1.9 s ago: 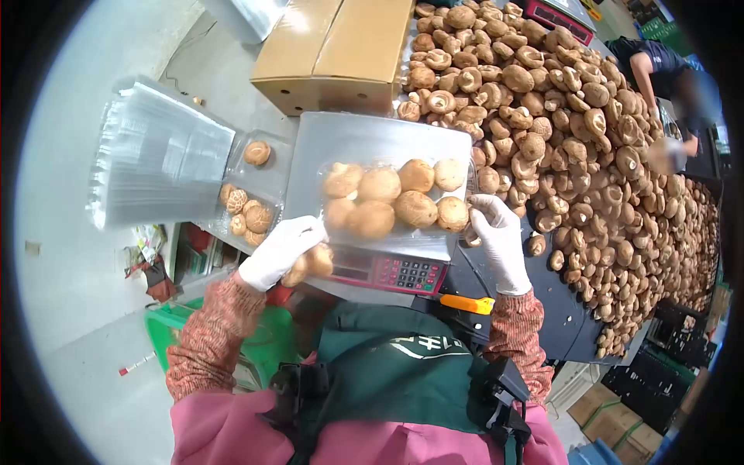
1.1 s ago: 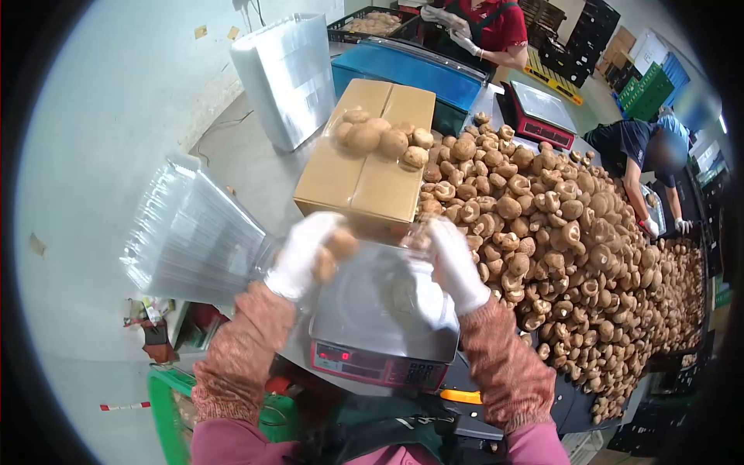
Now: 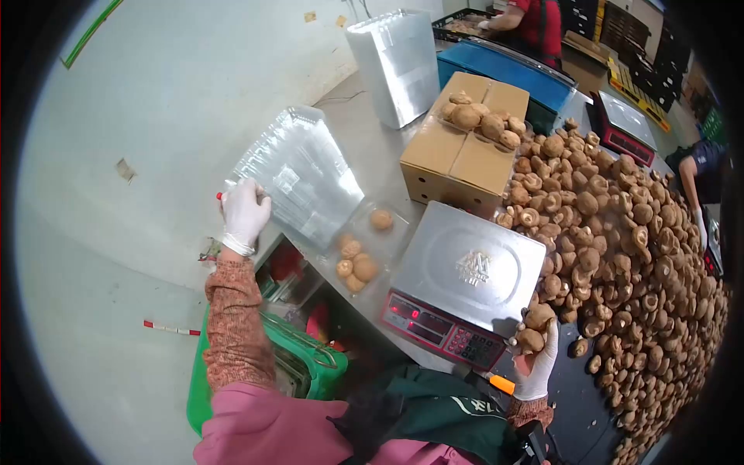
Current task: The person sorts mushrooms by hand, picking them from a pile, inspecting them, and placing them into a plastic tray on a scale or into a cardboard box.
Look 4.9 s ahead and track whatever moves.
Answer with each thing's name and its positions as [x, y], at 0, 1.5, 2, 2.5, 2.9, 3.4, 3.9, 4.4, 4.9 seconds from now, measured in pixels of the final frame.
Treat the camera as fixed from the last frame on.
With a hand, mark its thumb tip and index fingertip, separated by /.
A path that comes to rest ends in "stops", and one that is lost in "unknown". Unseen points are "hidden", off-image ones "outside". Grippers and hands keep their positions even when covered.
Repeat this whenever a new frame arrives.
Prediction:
clear plastic tray: hidden [478, 276] [479, 287] [473, 292] stops
orange-brown mushroom: [529, 339] [448, 290] [455, 288] hidden hidden hidden [446, 293] stops
brown mushroom: [539, 316] hidden [485, 294] [489, 290] [486, 295] stops
dark brown mushroom: hidden hidden hidden [581, 229] [594, 415] hidden hidden hidden hidden
handful of brown mushrooms: hidden hidden hidden hidden hidden hidden [569, 235] [564, 356] [530, 369]
left hand: [265, 197]/[257, 194] [456, 294]/[474, 277] [463, 296]/[479, 268] [480, 304]/[490, 276] [483, 310]/[495, 283] [481, 307]/[490, 271] [412, 299]/[401, 268] [442, 315]/[451, 293] [505, 363]/[517, 368]
right hand: [556, 322]/[542, 309] [481, 290]/[497, 286] [495, 309]/[506, 300] [580, 240]/[585, 221] [592, 418]/[604, 408] [597, 337]/[609, 315] [575, 239]/[576, 221] [583, 359]/[565, 345] [550, 375]/[540, 356]

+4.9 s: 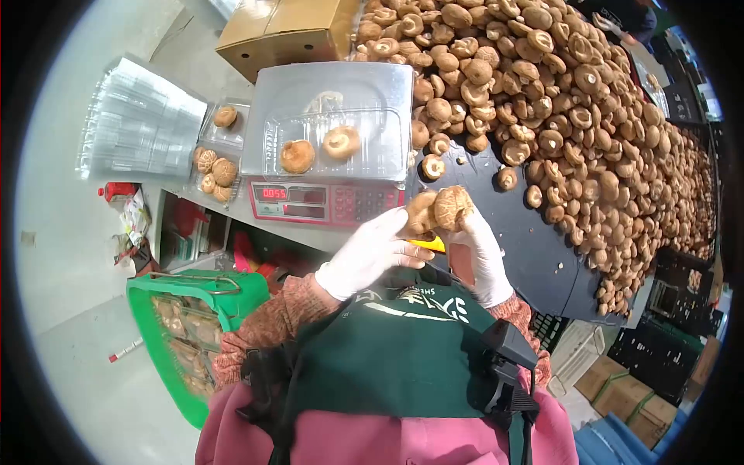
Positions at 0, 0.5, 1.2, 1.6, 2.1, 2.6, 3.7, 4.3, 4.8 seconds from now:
handful of brown mushrooms: [437, 212] [469, 254] hidden hidden hidden hidden hidden hidden hidden
small round brown mushroom: [506, 179] [506, 179] [509, 178] [514, 187] [483, 198] [382, 145] [374, 147] stops
left hand: [398, 213]/[422, 216] [438, 255]/[439, 259] [429, 237]/[433, 231] [442, 235]/[445, 222] [485, 216]/[494, 173] [388, 159]/[383, 124] [350, 159]/[357, 119] [347, 171]/[339, 138] [348, 160]/[341, 123]
right hand: [465, 213]/[445, 192] [481, 260]/[467, 235] [509, 194]/[524, 175] [537, 190]/[518, 178] [495, 213]/[497, 188] [499, 193]/[496, 180] [477, 175]/[484, 158] [490, 179]/[480, 166] [472, 209]/[479, 188]

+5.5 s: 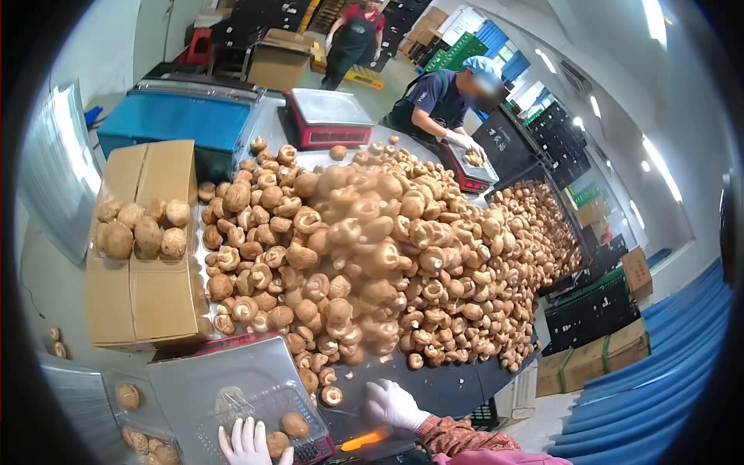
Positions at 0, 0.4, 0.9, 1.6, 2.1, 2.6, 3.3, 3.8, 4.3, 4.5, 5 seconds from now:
tan mushroom: hidden [399, 393] [398, 435] [392, 430] [380, 439] [302, 437] [268, 417] stops
large brown mushroom: hidden hidden hidden hidden hidden [310, 382] [310, 382] [310, 380] [371, 415] [358, 427] [378, 431]
small tan mushroom: hidden hidden hidden hidden hidden hidden hidden hidden [384, 425] [395, 435] [400, 432]
left hand: [287, 449]/[260, 424] outside/[290, 452] [388, 446]/[382, 429] [382, 460]/[379, 441] [381, 457]/[369, 433] [315, 449]/[287, 435] [279, 430]/[258, 413] [275, 442]/[260, 425] [378, 438]/[362, 409] [355, 434]/[347, 416] [366, 437]/[355, 418]
right hand: [369, 404]/[368, 384] [395, 407]/[405, 377] [407, 452]/[422, 429] [403, 444]/[390, 423] [400, 440]/[382, 427] [394, 409]/[382, 400] [342, 388]/[345, 367] [321, 387]/[310, 366] [384, 395]/[351, 413] [390, 408]/[368, 436] [383, 446]/[375, 415]

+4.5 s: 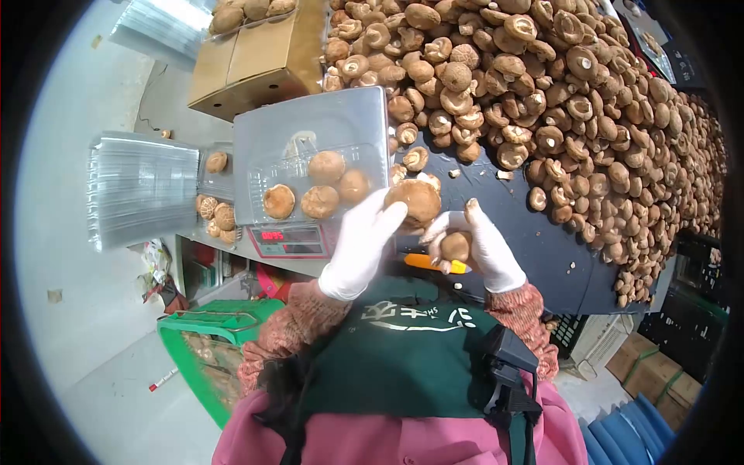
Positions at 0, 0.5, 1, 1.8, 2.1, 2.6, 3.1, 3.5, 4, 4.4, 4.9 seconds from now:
large brown mushroom: [413, 203] [436, 227] [555, 323] hidden hidden hidden hidden hidden hidden hidden hidden
small tan mushroom: [455, 246] [463, 245] [495, 233] [530, 218] [482, 239] [474, 240] [437, 234] [296, 174] stops
round brown mushroom: hidden hidden hidden hidden hidden [590, 196] [495, 178] [361, 156] stops
light brown mushroom: hidden hidden hidden hidden hidden hidden hidden hidden [453, 75] [461, 94] [267, 172]
left hand: [402, 207]/[411, 189] [415, 223]/[422, 201] [429, 246]/[439, 236] [464, 254]/[469, 232] [481, 256]/[493, 225] [475, 257]/[481, 223] [433, 250]/[439, 213] [302, 187]/[285, 157] [296, 181]/[275, 152] [295, 181]/[278, 149] [251, 202]/[241, 180]
right hand: [467, 198]/[423, 231] [432, 255]/[443, 200] [551, 332]/[570, 308] [551, 227]/[536, 212] [538, 218]/[543, 204] [591, 205]/[600, 194] [506, 189]/[497, 163] [371, 174]/[368, 151] [446, 88]/[466, 57] [489, 88]/[460, 85] [277, 186]/[266, 161]

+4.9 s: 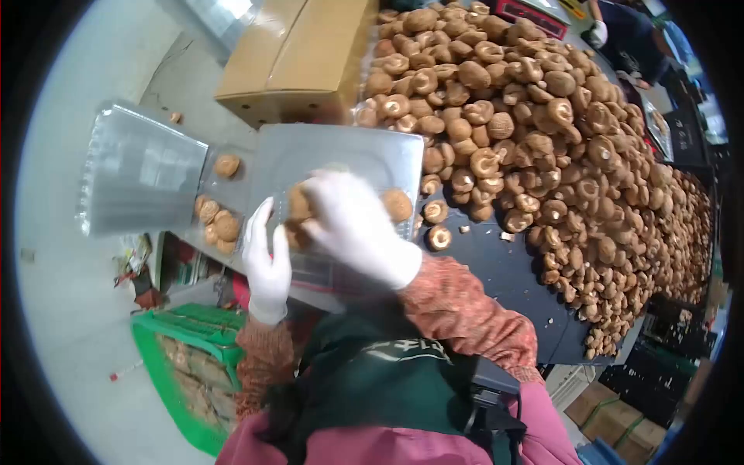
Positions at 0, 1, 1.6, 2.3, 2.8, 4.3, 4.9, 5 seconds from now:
mushroom with cracked cap: hidden [481, 167] [427, 254] [426, 268] [420, 295] [420, 296] [426, 241] [410, 237]
left hand: [276, 228]/[269, 201] [270, 232]/[261, 205] [417, 280]/[406, 233] [401, 283]/[400, 256] [410, 307]/[420, 281] [320, 294]/[316, 299] [287, 284]/[287, 277] [283, 275]/[280, 265]
right hand: [314, 221]/[308, 192] [472, 185]/[492, 144] [426, 275]/[447, 244] [422, 290]/[445, 255] [418, 313]/[438, 279] [429, 310]/[427, 278] [427, 264]/[437, 237] [406, 261]/[431, 231]

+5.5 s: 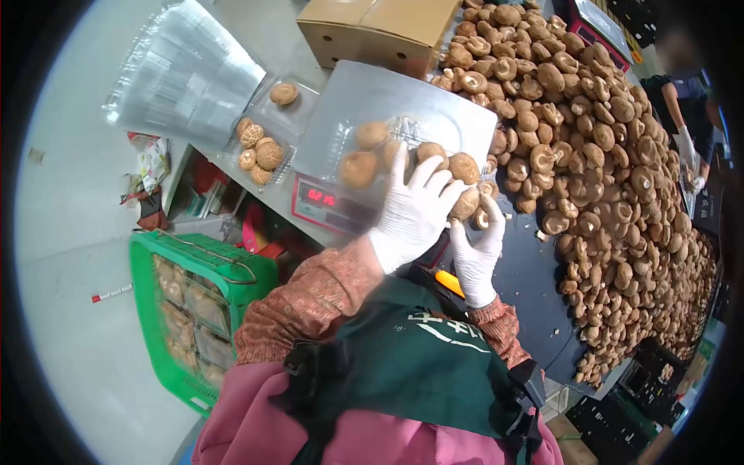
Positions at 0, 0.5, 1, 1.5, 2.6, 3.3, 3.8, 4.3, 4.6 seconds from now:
flat brown mushroom: [478, 269] [478, 269] [469, 269] [511, 256] [521, 261] [487, 268] hidden hidden hidden
smooth brown mushroom: hidden hidden hidden hidden hidden hidden hidden [549, 155] [553, 181]
left hand: [441, 211]/[456, 183] [375, 185]/[394, 153] [266, 177]/[262, 157] [321, 182]/[315, 162] [464, 267]/[470, 250] [464, 277]/[469, 272] [472, 290]/[479, 278] [469, 280]/[474, 267] [472, 278]/[480, 266]
right hand: [452, 222]/[482, 197] [525, 232]/[544, 203] [464, 276]/[478, 253] [502, 257]/[507, 244] [525, 275]/[520, 241] [475, 291]/[497, 253] [536, 327]/[553, 311] [542, 168]/[556, 156] [567, 197]/[557, 184]

